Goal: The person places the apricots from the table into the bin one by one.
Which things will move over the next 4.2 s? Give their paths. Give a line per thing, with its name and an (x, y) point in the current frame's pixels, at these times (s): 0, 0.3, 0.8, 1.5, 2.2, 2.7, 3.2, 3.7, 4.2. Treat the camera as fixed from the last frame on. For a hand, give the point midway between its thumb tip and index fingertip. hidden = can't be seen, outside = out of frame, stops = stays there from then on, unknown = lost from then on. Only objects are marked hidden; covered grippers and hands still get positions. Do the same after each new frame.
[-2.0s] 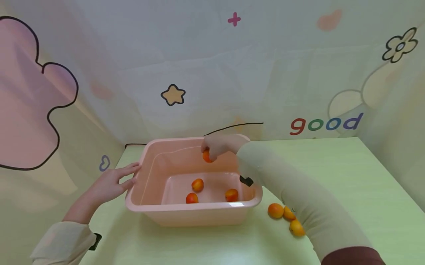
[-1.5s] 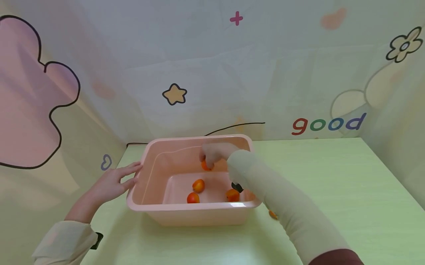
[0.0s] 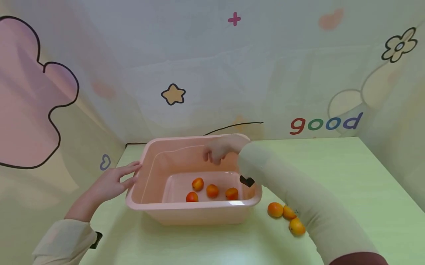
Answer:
orange apricot: (275, 210) (275, 210) (275, 210) (275, 210) (275, 210) (273, 207) (271, 206) (272, 191) (274, 170)
right hand: (214, 161) (225, 151) (250, 145) (267, 179) (273, 200) (268, 201) (267, 202) (268, 189) (269, 169)

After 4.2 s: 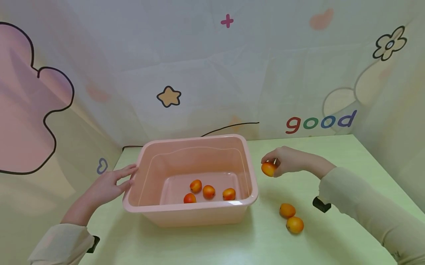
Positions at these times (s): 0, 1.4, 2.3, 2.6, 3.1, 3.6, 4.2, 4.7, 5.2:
orange apricot: (269, 169) (231, 140) (207, 151) (203, 155) (204, 163) (205, 167) (207, 179) stops
right hand: (265, 169) (231, 142) (209, 151) (206, 154) (208, 163) (208, 166) (207, 162) (211, 150) (226, 140)

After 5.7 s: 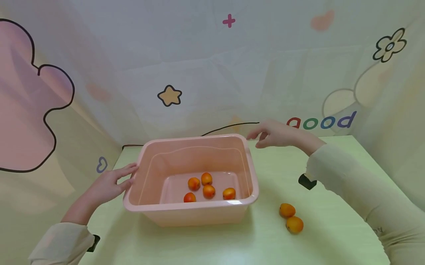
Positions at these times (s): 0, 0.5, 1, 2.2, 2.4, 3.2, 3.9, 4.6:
orange apricot: (287, 211) (287, 211) (287, 211) (286, 210) (285, 209) (282, 189) (276, 167) (257, 139)
right hand: (250, 143) (270, 158) (278, 179) (281, 206) (281, 206) (277, 188) (272, 167) (254, 141)

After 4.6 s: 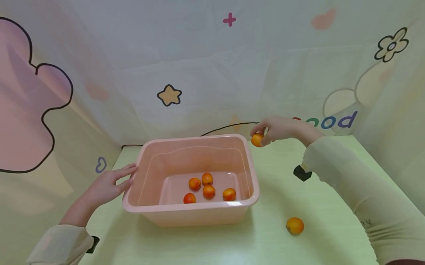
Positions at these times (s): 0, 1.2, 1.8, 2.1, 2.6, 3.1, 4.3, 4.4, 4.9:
orange apricot: (258, 140) (222, 147) (215, 161) (215, 166) (218, 172) (220, 174) (218, 178) stops
right hand: (255, 142) (221, 147) (215, 159) (214, 161) (217, 166) (218, 167) (226, 152) (232, 151) (253, 155)

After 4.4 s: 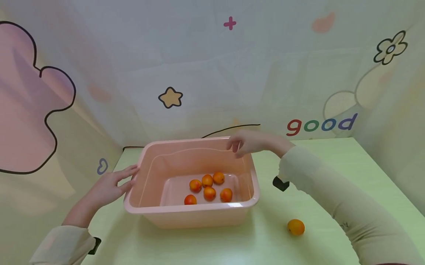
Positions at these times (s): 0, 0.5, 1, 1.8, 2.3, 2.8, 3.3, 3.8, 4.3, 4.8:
yellow-orange apricot: (296, 227) (296, 227) (296, 227) (296, 227) (296, 227) (302, 228) (301, 224) (296, 206) (288, 185) (280, 167)
right hand: (232, 153) (253, 156) (270, 174) (284, 209) (290, 223) (294, 223) (292, 218) (287, 201) (281, 182) (273, 167)

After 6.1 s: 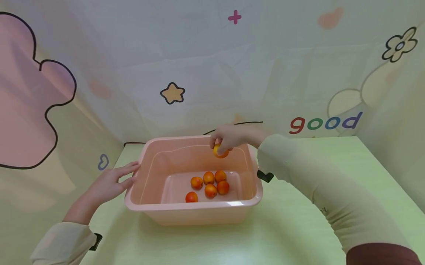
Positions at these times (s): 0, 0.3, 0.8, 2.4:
yellow-orange apricot: (220, 151) (211, 154) hidden (186, 187)
right hand: (217, 151) (208, 155) unknown

